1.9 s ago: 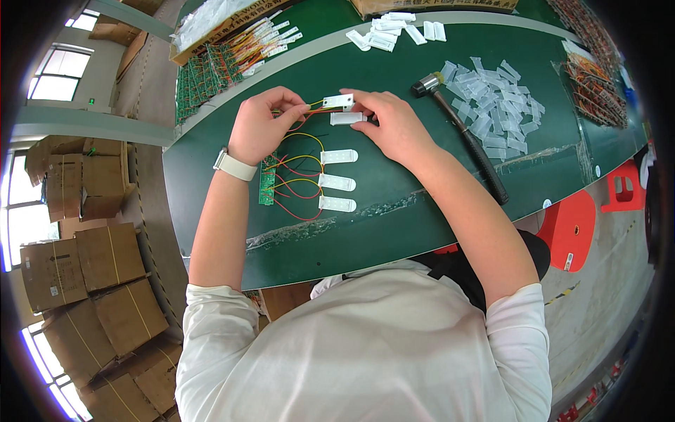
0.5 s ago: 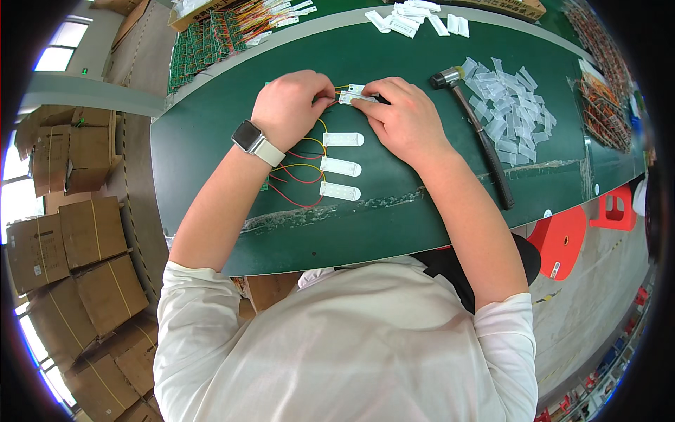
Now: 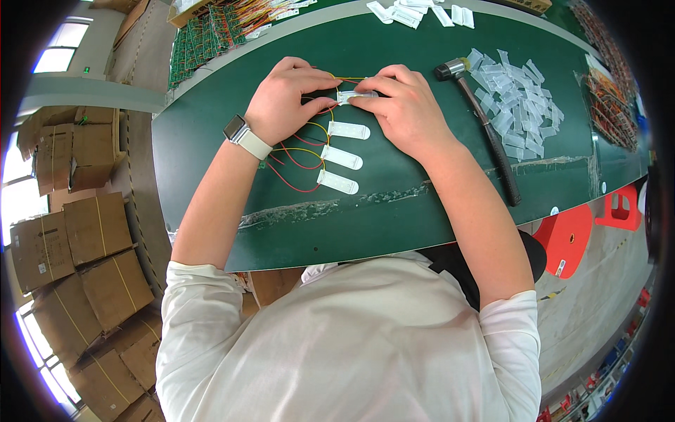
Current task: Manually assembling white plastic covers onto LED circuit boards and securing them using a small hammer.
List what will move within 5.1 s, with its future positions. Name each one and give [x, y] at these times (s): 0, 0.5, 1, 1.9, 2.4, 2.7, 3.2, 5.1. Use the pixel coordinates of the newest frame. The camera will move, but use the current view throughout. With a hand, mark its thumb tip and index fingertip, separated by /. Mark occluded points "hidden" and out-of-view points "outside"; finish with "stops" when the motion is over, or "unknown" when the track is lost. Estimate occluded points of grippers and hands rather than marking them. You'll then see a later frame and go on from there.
left hand: [326, 102]/[335, 81] [331, 109]/[340, 80] [335, 111]/[340, 77] [335, 109]/[338, 74] [345, 108]/[347, 72] [328, 108]/[333, 72] [346, 110]/[346, 74] unknown
right hand: [374, 107]/[356, 101] [371, 107]/[355, 102] [369, 105]/[353, 100] [363, 103]/[348, 99] [378, 108]/[370, 93] [488, 83]/[492, 65] [500, 87]/[505, 79] [500, 90]/[500, 78]

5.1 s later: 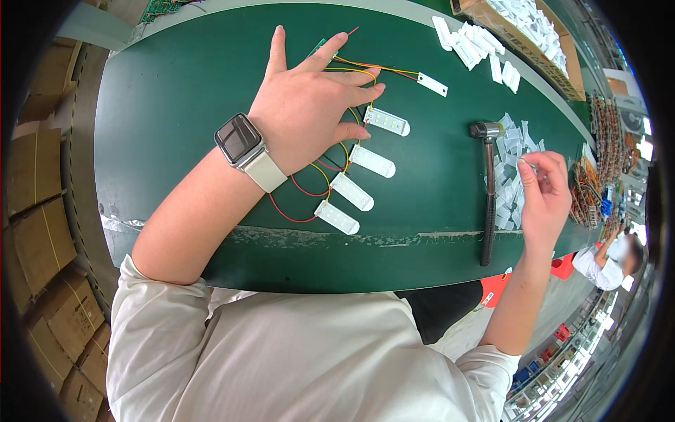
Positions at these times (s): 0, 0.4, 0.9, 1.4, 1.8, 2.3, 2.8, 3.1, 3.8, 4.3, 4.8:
translucent plastic cover: [524, 160] [431, 134] [436, 132] [431, 128] [437, 130] [391, 120] [388, 120] stops
small hammer with black grip: [490, 188] [490, 188] [490, 188] [490, 188] [490, 188] [490, 188] [490, 188] [490, 188] [490, 188] [497, 195] [439, 168]
right hand: [514, 164]/[520, 154] [439, 151]/[445, 139] [440, 147]/[443, 134] [437, 141]/[440, 125] [435, 142]/[444, 126] [395, 135]/[399, 116] [391, 132]/[396, 114] [390, 132]/[395, 113] [476, 205]/[498, 197] [485, 238]/[478, 227] [431, 221]/[438, 207]

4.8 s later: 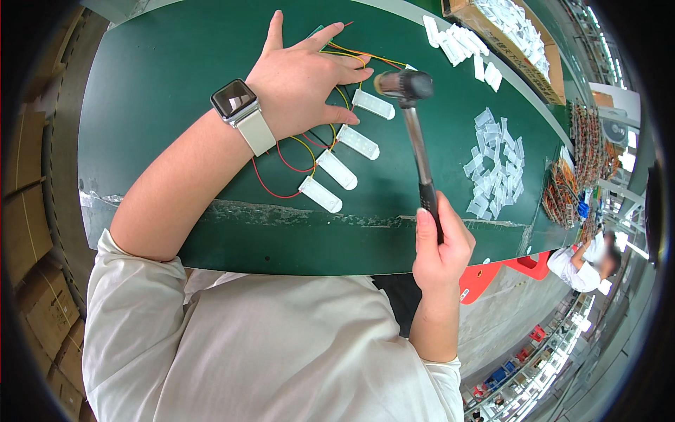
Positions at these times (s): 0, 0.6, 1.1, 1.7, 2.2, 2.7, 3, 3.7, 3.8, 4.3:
green circuit board with wired LED strips: [287, 142] [287, 142] [287, 142] [287, 142] [287, 142] [299, 68] [272, 80] [240, 158] [240, 158] [243, 166]
white plastic housing: [373, 104] [373, 104] [373, 104] [373, 104] [373, 104] [375, 106] [366, 106] [355, 120] stops
translucent plastic cover: [373, 104] [373, 104] [373, 104] [373, 104] [373, 104] [373, 106] [365, 106] [355, 120] stops
small hammer with black grip: [421, 154] [416, 167] [474, 209] [456, 215] [473, 183] [482, 177] stops
white plastic housing: hidden hidden hidden hidden hidden hidden [441, 40] [414, 91] [412, 99] [410, 113]
left hand: [344, 118]/[363, 71] [353, 121]/[367, 72] [341, 111]/[359, 69] [348, 147]/[376, 98] [351, 175]/[367, 92] [290, 132]/[307, 74] [238, 115]/[230, 55] [226, 167]/[225, 104] [240, 126]/[247, 78] [328, 89]/[320, 83]
right hand: [412, 205]/[419, 192] [419, 208]/[424, 197] [453, 239]/[461, 228] [438, 244]/[456, 233] [448, 209]/[466, 199] [450, 82]/[454, 76] [424, 59]/[426, 41] [414, 107]/[412, 80] [407, 111]/[413, 93] [402, 119]/[414, 108]

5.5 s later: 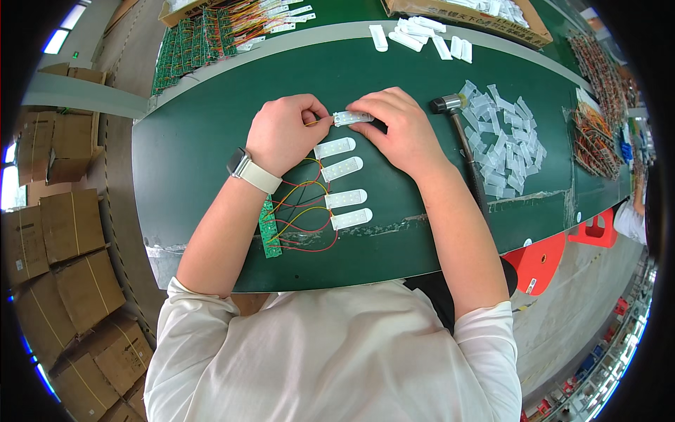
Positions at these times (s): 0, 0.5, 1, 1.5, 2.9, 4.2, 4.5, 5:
green circuit board with wired LED strips: [267, 209] [267, 207] [267, 206] [267, 215] [261, 190] [268, 191] stops
left hand: [325, 121]/[319, 119] [324, 120]/[321, 103] [322, 119]/[318, 106] [315, 125]/[317, 119] [324, 123]/[337, 104] [333, 128]/[333, 100] [335, 128]/[341, 99] [334, 134]/[344, 101]
right hand: [355, 127]/[352, 108] [351, 126]/[349, 118] [349, 126]/[344, 117] [350, 125]/[347, 120] [357, 124]/[354, 121] [386, 107]/[365, 78] [504, 118]/[516, 61] [541, 166]/[556, 142]

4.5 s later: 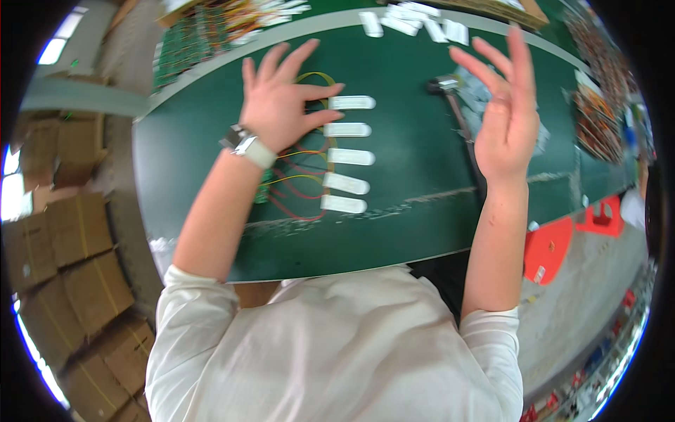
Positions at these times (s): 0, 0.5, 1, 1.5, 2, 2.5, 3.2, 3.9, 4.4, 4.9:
translucent plastic cover: hidden hidden hidden [432, 83] [390, 102] [350, 103] stops
right hand: [493, 90]/[499, 32] [539, 143]/[553, 118] [491, 108]/[498, 103] [442, 90]/[447, 72] [394, 115]/[398, 101] [358, 111]/[358, 97] [355, 111]/[357, 99] [351, 113]/[351, 97] [347, 116]/[346, 97] [344, 115]/[343, 96]

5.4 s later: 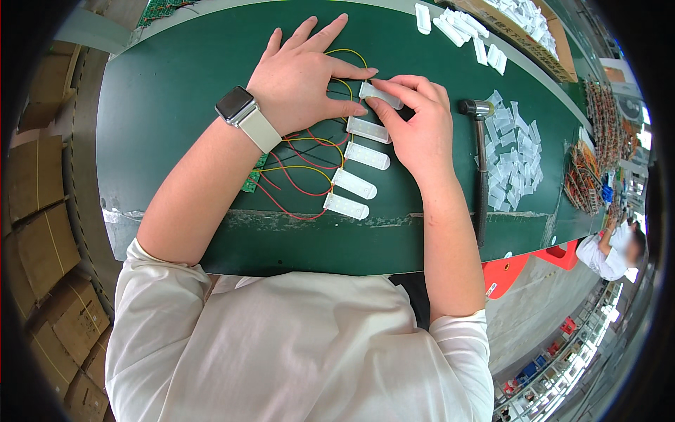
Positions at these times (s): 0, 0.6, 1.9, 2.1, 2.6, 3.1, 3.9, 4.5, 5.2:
green circuit board with wired LED strips: [260, 161] [260, 161] [260, 161] [260, 161] [260, 161] [277, 112] [180, 85] [139, 87] [108, 106]
white plastic housing: [368, 130] [368, 130] [368, 130] [368, 130] [368, 130] [370, 118] [256, 46] [203, 46] [150, 60]
translucent plastic cover: [368, 130] [368, 130] [368, 130] [368, 130] [368, 130] [370, 118] [256, 46] [203, 46] [150, 60]
small hammer with black grip: [483, 166] [483, 166] [427, 153] [496, 164] [512, 181] [510, 179] [511, 170] [498, 162] [501, 169]
white plastic housing: [380, 96] [380, 96] [380, 96] [380, 96] [380, 96] [394, 83] [260, 17] [205, 25] [154, 38]
translucent plastic cover: [381, 96] [380, 93] [380, 93] [380, 93] [380, 93] [393, 83] [260, 17] [205, 25] [154, 38]
left hand: [351, 109]/[366, 71] [338, 107]/[358, 68] [356, 104]/[369, 62] [352, 102]/[366, 58] [253, 74]/[233, 77] [272, 93]/[264, 89] [148, 83]/[151, 90] [136, 87]/[137, 84] [98, 58]/[97, 63]
right hand: [370, 103]/[375, 85] [471, 169]/[492, 163] [443, 209]/[446, 200] [475, 219]/[472, 200] [482, 207]/[469, 189] [479, 201]/[465, 184] [488, 197]/[471, 180] [480, 193]/[467, 177] [458, 197]/[451, 181]

